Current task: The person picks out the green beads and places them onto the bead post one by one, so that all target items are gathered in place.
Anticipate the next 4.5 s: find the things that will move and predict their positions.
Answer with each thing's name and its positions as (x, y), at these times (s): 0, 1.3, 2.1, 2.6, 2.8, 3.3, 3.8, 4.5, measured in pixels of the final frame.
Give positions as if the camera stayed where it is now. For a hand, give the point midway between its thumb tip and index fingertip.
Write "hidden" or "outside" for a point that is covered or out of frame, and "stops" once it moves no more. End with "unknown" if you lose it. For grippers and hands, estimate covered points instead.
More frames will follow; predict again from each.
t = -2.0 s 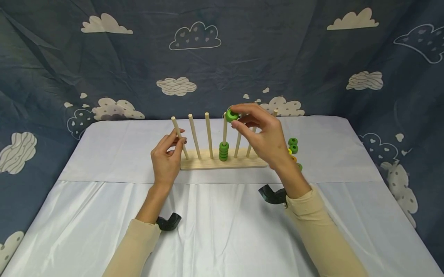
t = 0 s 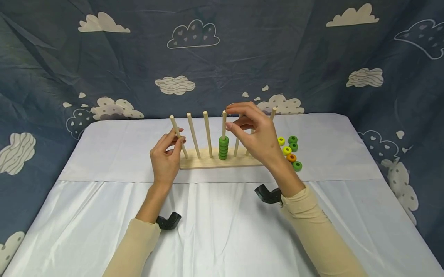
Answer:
right hand: (233, 120) (256, 128) (265, 134) (270, 137) (273, 138) (279, 141) (289, 141) (298, 147)

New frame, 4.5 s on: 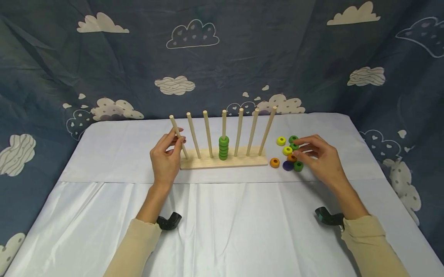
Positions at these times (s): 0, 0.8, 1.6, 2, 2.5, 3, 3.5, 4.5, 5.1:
green wooden bead: (298, 165) (298, 165) (298, 164) (302, 155) (299, 147) (292, 142) (286, 138) (266, 135) (256, 132)
right hand: (299, 147) (303, 160) (302, 162) (305, 153) (302, 147) (295, 142) (290, 138) (272, 136) (262, 134)

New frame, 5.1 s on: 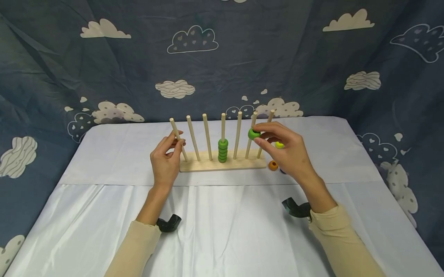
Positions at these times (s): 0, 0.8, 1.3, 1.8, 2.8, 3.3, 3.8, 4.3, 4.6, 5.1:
green wooden bead: (254, 134) (235, 123) (226, 116) (226, 113) (223, 138) stops
right hand: (261, 136) (242, 126) (233, 120) (231, 116) (237, 120) (253, 125) (267, 128) (278, 129) (283, 131) (290, 133)

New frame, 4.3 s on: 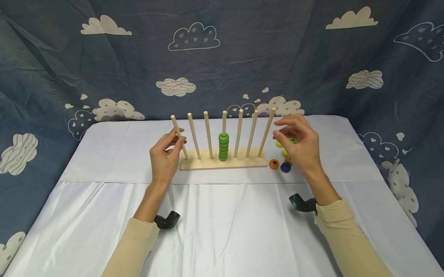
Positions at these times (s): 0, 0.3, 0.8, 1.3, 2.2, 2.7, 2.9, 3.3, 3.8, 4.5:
green wooden bead: (293, 149) (293, 149) (293, 149) (293, 149) (293, 149) (293, 149) (293, 149) (293, 147) (292, 144) (289, 130)
right hand: (280, 128) (285, 130) (291, 132) (296, 135) (300, 149) (299, 150) (298, 150) (296, 147) (298, 142) (294, 129)

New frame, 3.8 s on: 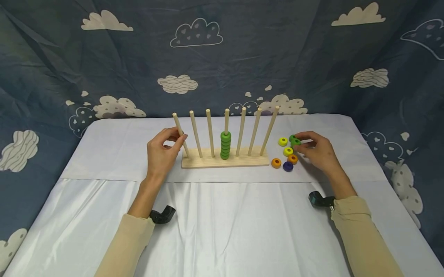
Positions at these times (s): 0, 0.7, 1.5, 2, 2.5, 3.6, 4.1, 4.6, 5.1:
green wooden bead: (296, 143) (293, 129) (285, 122) (278, 120) (266, 117) (243, 108) (235, 107) (230, 108) (226, 117)
right hand: (300, 141) (298, 128) (290, 121) (283, 119) (274, 119) (250, 112) (242, 110) (237, 111) (235, 114)

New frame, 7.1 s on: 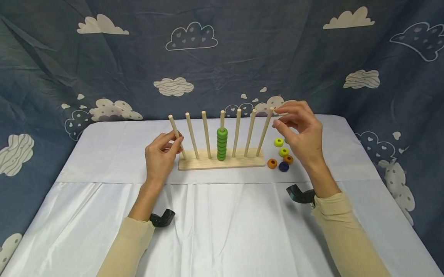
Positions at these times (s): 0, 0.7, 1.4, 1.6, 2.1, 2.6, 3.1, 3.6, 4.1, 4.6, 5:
green wooden bead: (289, 139) (289, 139) (289, 139) (289, 139) (289, 139) (289, 139) (288, 142) (290, 138) (287, 132) (283, 125) (280, 118)
right hand: (281, 117) (290, 120) (293, 127) (294, 128) (295, 132) (294, 138) (292, 143) (293, 137) (291, 131) (288, 125) (285, 119)

